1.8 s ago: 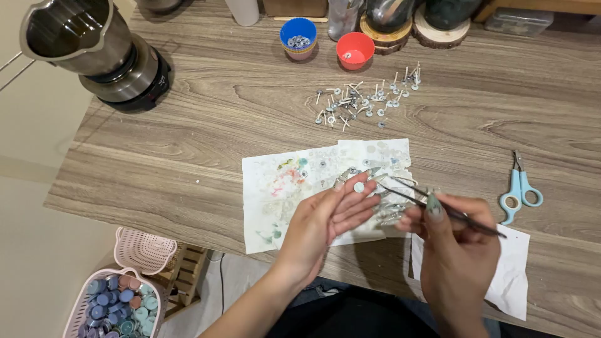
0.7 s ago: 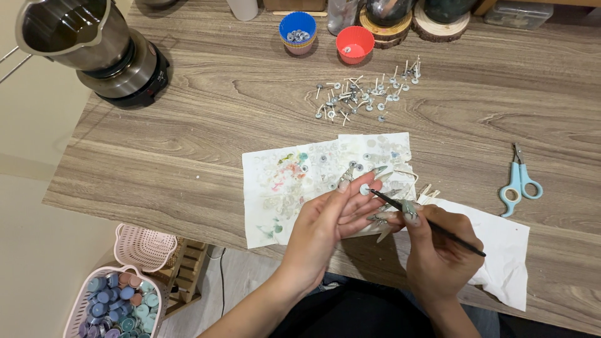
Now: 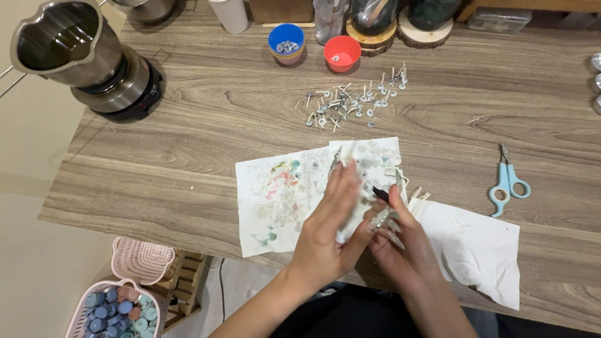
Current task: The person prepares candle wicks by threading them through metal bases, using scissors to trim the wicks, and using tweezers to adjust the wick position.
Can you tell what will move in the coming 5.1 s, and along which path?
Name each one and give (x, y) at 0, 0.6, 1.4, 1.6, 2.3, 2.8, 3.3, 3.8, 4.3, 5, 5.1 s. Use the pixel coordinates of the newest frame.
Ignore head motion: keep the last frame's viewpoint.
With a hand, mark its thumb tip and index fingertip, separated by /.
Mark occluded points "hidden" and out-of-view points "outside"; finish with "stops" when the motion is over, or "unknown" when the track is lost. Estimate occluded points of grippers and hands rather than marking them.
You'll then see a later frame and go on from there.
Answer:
black tweezers: (384, 197) (423, 184) (485, 164) (458, 160) (457, 151) stops
white wick string bundle: (410, 192) (410, 192) (410, 192) (410, 192) (410, 192) (431, 206) (429, 238) (414, 239) (403, 242) (412, 246) (413, 245)
round metal wick base: (379, 195) (401, 198) hidden hidden (353, 175) (370, 183) (390, 191) (395, 196) (394, 193) (416, 207) (416, 201)
left hand: (380, 220)/(361, 171) (395, 210)/(400, 188) (353, 183)/(352, 166) (345, 179)/(350, 172) (343, 179)/(361, 170) (362, 182)/(373, 171) (386, 193)/(397, 180) (389, 201)/(402, 189) (388, 199)/(405, 191) (406, 213)/(413, 199) (405, 207)/(414, 195)
right hand: (399, 196)/(386, 207) (416, 200)/(408, 205) (483, 173)/(496, 148) (444, 179)/(463, 147) (411, 186)/(424, 171) (426, 194)/(425, 190) (418, 199)/(424, 203) (412, 202)/(420, 205) (409, 203)/(415, 207) (431, 205)/(456, 167) (432, 199)/(452, 163)

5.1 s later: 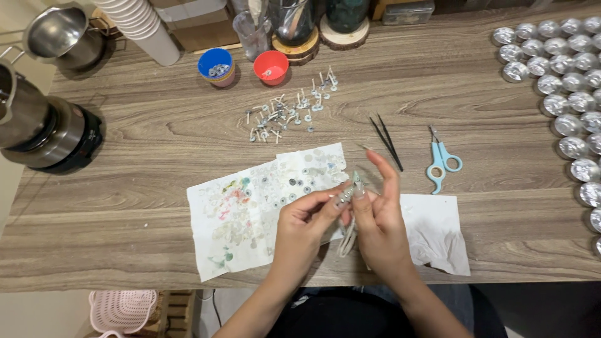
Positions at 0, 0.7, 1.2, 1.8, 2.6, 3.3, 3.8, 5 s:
light blue scissors: (440, 158) (453, 152) (376, 215) (376, 213) (429, 186) (459, 169) (450, 169) (450, 169)
white wick string bundle: (348, 237) (352, 194) (366, 185) (356, 196) (346, 188) (346, 188) (346, 188) (339, 213)
round metal wick base: (347, 194) (344, 167) (349, 167) (355, 168) hidden hidden hidden hidden
round metal wick base: hidden hidden hidden hidden (291, 179) (291, 179) hidden (325, 177)
left hand: (340, 202)/(347, 189) (339, 169)/(348, 162) (349, 170)/(359, 163) (355, 172)/(359, 162) (278, 157)/(274, 145) (288, 182)/(280, 167) (290, 178)/(287, 170) (303, 177)/(330, 171)
right hand: (358, 189)/(370, 153) (444, 168)/(470, 139) (392, 238)/(353, 223) (382, 223)/(361, 210) (428, 209)/(429, 187) (459, 183)/(472, 144) (378, 176)/(393, 165) (341, 201)/(356, 164)

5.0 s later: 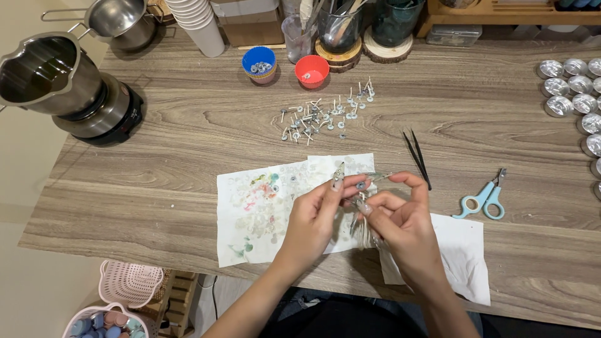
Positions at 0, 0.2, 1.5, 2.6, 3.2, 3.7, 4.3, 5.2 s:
white wick string bundle: (364, 223) (361, 218) (373, 204) (352, 221) (362, 213) (367, 211) (374, 214) (416, 196)
round metal wick base: (361, 186) (362, 187) (369, 195) hidden hidden (371, 194) (376, 194) hidden
left hand: (338, 182)/(362, 181) (341, 185)/(362, 181) (367, 209)/(369, 187) (354, 194)/(360, 184) (356, 197)/(368, 186) (358, 195)/(367, 182) (353, 195)/(373, 186) (367, 211)/(374, 187)
right hand: (369, 212)/(388, 178) (372, 209)/(398, 178) (373, 213)/(398, 184) (378, 215)/(369, 195) (378, 198)/(361, 205) (388, 200)/(374, 211) (387, 200)/(377, 204) (386, 200)/(377, 209)

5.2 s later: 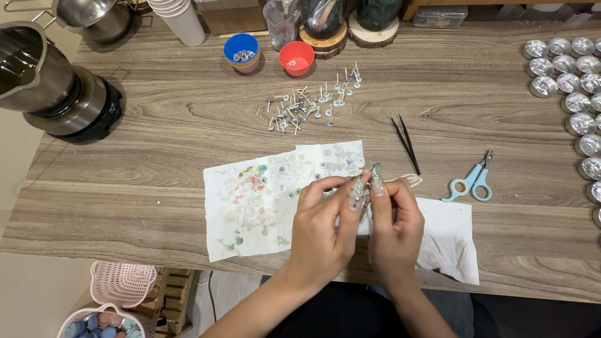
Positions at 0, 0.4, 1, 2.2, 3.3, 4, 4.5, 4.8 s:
white wick string bundle: (406, 181) (414, 180) (371, 199) (375, 212) (374, 218) (376, 216) (372, 189) (382, 190)
left hand: (356, 199)/(363, 174) (365, 207)/(366, 173) (362, 204)/(365, 169) (384, 226)/(372, 184) (390, 237)/(378, 190) (394, 236)/(377, 183) (378, 215)/(374, 170) (378, 227)/(377, 170)
right hand: (376, 187)/(367, 197) (379, 185)/(375, 198) (376, 185)/(385, 165) (391, 186)/(423, 161) (393, 191)/(431, 164) (389, 190)/(408, 155) (434, 180)/(462, 159) (461, 189)/(511, 170)

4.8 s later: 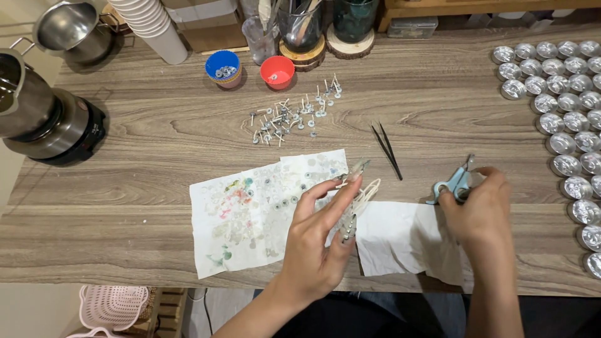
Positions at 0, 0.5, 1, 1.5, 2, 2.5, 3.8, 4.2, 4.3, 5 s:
light blue scissors: (457, 182) (488, 175) (375, 227) (365, 225) (405, 210) (470, 179) (455, 181) stops
white wick string bundle: (364, 195) (364, 198) (364, 183) (347, 214) (347, 199) (347, 199) (347, 199) (358, 199) (376, 208) (400, 206)
left hand: (356, 232)/(354, 177) (324, 214)/(347, 173) (344, 225)/(355, 172) (363, 237)/(352, 172) (280, 121)/(262, 87) (284, 172)/(274, 157) (246, 189)/(239, 188) (245, 190)/(235, 185) (248, 193)/(230, 180) (245, 196)/(230, 184)
right hand: (442, 190)/(487, 169) (481, 184)/(476, 172) (384, 239)/(348, 233) (369, 235)/(347, 224) (410, 240)/(399, 196) (469, 194)/(489, 171) (375, 201)/(393, 207) (395, 198)/(397, 199) (410, 197)/(409, 200) (431, 185)/(418, 187)

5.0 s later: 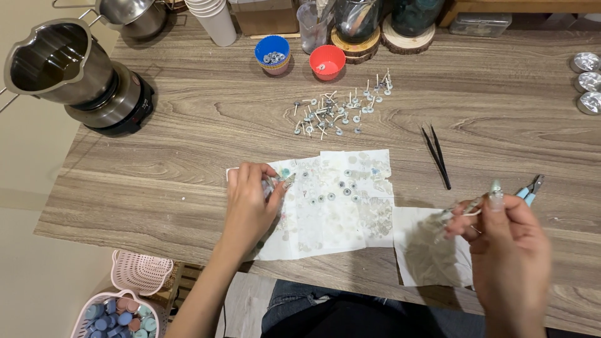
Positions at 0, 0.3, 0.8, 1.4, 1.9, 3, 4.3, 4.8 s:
white wick string bundle: (455, 222) (454, 213) (379, 220) (400, 204) (404, 206) (408, 204) hidden (430, 207)
round metal wick base: hidden hidden (349, 183) (388, 194) (395, 199) (400, 199) hidden (395, 196)
left hand: (283, 188)/(270, 174) (267, 180)/(256, 170) (339, 181)/(359, 182) (377, 188)/(401, 189) (389, 200)/(405, 195) (390, 199)/(413, 196) (398, 204)/(423, 216) (381, 192)/(402, 191)
right hand: (492, 203)/(476, 204) (459, 214)/(450, 203) (414, 224)/(413, 219) (411, 207)/(435, 174) (414, 209)/(443, 177) (417, 204)/(453, 166) (418, 209)/(454, 192) (459, 194)/(485, 168)

